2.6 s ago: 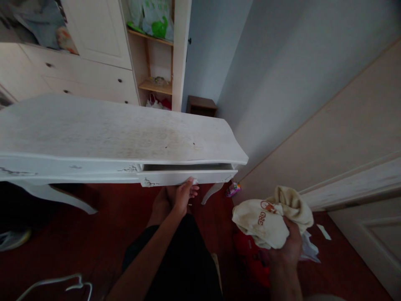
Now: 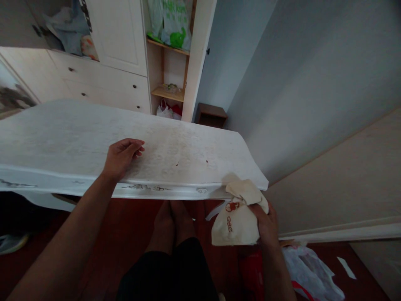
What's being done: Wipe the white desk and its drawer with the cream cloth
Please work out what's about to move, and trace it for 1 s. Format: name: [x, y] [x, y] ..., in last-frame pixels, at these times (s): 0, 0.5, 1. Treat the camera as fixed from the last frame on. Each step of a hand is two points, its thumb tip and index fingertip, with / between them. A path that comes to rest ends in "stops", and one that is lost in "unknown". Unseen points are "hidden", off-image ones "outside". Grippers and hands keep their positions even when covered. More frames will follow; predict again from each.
cream cloth with red logo: [238, 212] [210, 152] [210, 152]
right hand: [250, 199]/[250, 194] [219, 155]/[219, 140] [215, 153]/[216, 138]

